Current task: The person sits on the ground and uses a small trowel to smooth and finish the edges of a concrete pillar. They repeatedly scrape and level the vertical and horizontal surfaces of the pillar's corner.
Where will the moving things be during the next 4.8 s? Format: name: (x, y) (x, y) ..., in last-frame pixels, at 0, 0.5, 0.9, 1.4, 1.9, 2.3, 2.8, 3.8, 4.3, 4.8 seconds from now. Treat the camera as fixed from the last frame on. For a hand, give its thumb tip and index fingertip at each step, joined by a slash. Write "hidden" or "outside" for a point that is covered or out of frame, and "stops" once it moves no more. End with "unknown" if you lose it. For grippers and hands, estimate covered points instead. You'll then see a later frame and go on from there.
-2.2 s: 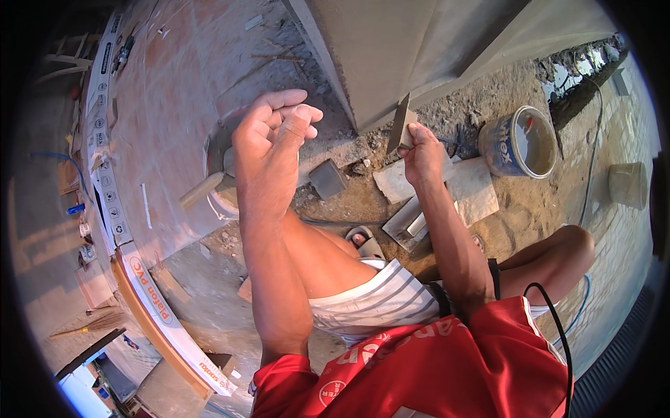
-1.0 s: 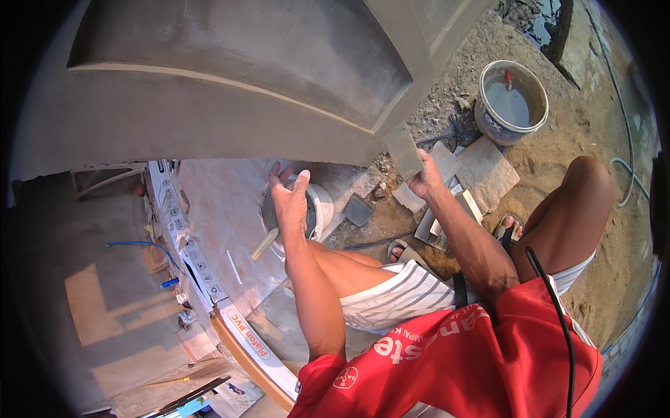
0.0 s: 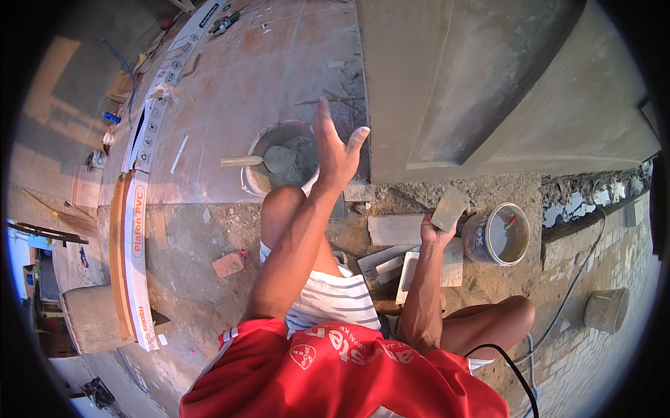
small cement-coated finishing trowel: (449, 208) (442, 209) (430, 211) (414, 193) (400, 187) (397, 181) (392, 179) (417, 186) (414, 183) (421, 181)
left hand: (368, 130)/(321, 102) (290, 100)/(292, 98) (297, 101)/(301, 99) (303, 103)/(304, 103) (296, 107)/(291, 105) (298, 106)/(293, 105) (290, 109)/(286, 106) (301, 105)/(300, 102) stops
right hand: (455, 213)/(454, 204) (449, 212)/(446, 204) (436, 214)/(432, 209) (422, 197)/(419, 186) (405, 196)/(408, 185) (396, 190)/(403, 183) (391, 184)/(400, 179) (424, 187)/(423, 177) (422, 182)/(421, 173) (431, 180)/(429, 171)

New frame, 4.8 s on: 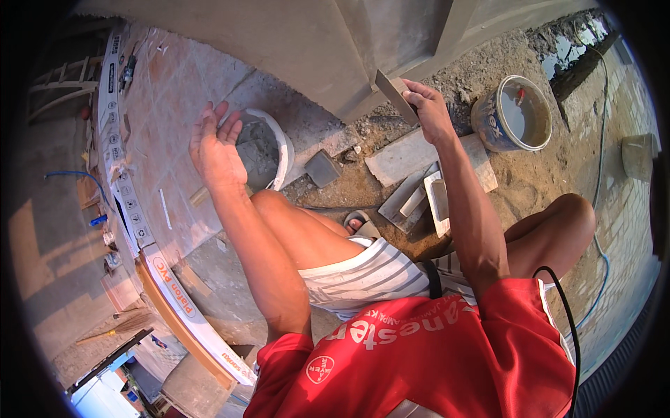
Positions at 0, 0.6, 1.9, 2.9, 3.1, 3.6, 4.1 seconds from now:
small cement-coated finishing trowel: (396, 97) (397, 91) (354, 127) (381, 122) (410, 93) (390, 109) (392, 127)
left hand: (206, 111)/(212, 105) (208, 110)/(211, 105) (207, 113)/(209, 108) (206, 109)/(209, 103) (208, 108)/(209, 104) (207, 107)/(209, 103) (223, 101)/(223, 95)
right hand: (406, 91)/(398, 81) (410, 88)/(401, 76) (357, 133)/(372, 118) (382, 127)/(397, 118) (412, 96)/(425, 91) (392, 113)/(405, 103) (394, 130)/(397, 116)

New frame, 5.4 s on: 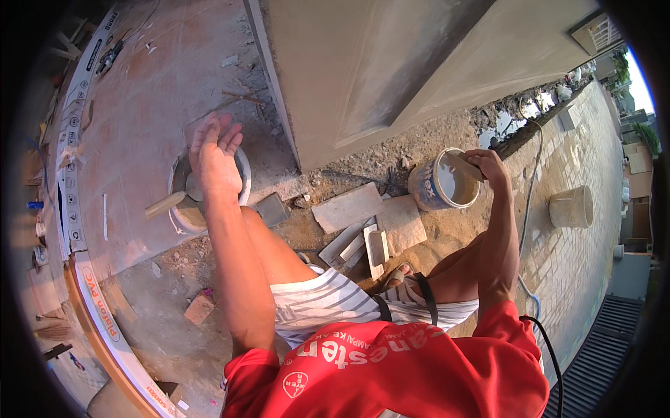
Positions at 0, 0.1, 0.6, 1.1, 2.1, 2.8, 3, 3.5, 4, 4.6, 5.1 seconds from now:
small cement-coated finishing trowel: (464, 166) (464, 171) (461, 180) (457, 188) stops
dark gray rectangular smoothing float: (272, 210) (272, 210) (272, 210) (271, 203) (438, 157) (442, 175) (469, 166) (529, 191) (536, 214) (359, 179) (337, 156)
left hand: (213, 120)/(217, 114) (209, 120)/(213, 113) (269, 174)/(263, 167) (283, 212)/(252, 203) (392, 187)/(381, 183) (375, 223)/(363, 210) (369, 237)/(364, 221) (335, 282)/(347, 249) (293, 288)/(311, 269) (289, 283)/(313, 261) (280, 286)/(306, 264)
right hand: (472, 160)/(466, 155) (466, 169)/(460, 162) (452, 186)/(445, 182) (456, 166)/(456, 165) (444, 170)/(436, 153) (439, 181)/(446, 169) (463, 165)/(463, 162) (534, 200)/(534, 190) (528, 228)/(536, 208) (351, 178)/(366, 182) (321, 161)/(345, 161)

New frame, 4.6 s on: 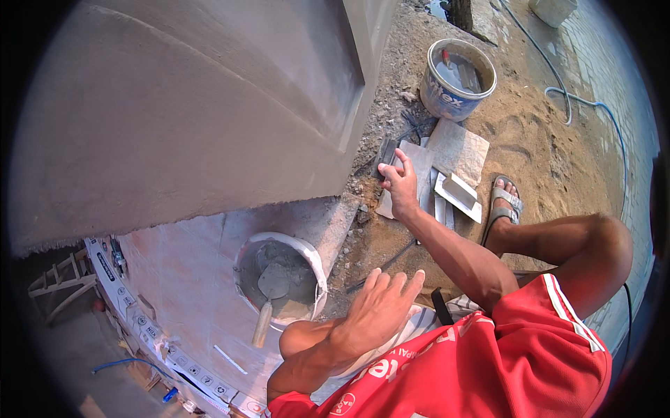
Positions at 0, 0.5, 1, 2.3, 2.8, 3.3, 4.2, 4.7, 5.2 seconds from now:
dark gray rectangular smoothing float: (387, 157) (347, 165) (342, 169) (335, 198) (349, 173) (334, 151) (335, 195) (343, 167) (328, 160)
right hand: (380, 163)/(394, 149) (342, 178)/(360, 153) (337, 189)/(355, 161) (334, 214)/(346, 178) (344, 192)/(360, 155) (334, 182)/(352, 143) (333, 212)/(345, 174) (336, 197)/(351, 155) (324, 199)/(339, 154)

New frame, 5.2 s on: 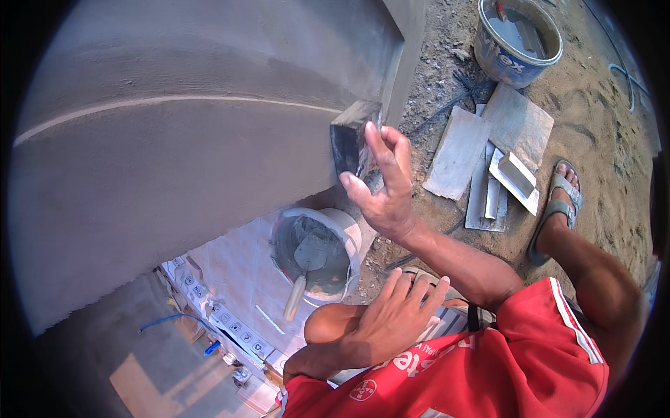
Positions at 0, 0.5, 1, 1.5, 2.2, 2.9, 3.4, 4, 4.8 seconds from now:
dark gray rectangular smoothing float: (354, 141) (404, 110) (382, 115) (429, 111) (408, 153) (372, 136) (380, 181) (416, 138) (391, 149)
right hand: (351, 185)/(365, 134) (419, 111)/(401, 93) (396, 120)/(381, 103) (425, 128)/(435, 90) (398, 172)/(414, 136) (366, 165)/(385, 119) (381, 186)/(396, 149) (407, 150)/(427, 125) (390, 153)/(410, 138)

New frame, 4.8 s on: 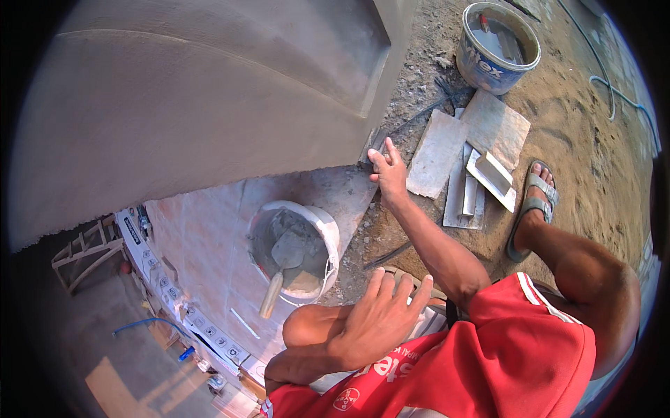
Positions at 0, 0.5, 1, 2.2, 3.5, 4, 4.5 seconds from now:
dark gray rectangular smoothing float: (374, 147) (397, 137) (323, 130) hidden hidden hidden hidden
left hand: (418, 317)/(426, 279) (418, 311)/(430, 277) (418, 315)/(430, 283) (436, 314)/(444, 279) unknown
right hand: (373, 150)/(392, 138) (392, 141)/(409, 127) (318, 162)/(352, 101) unknown

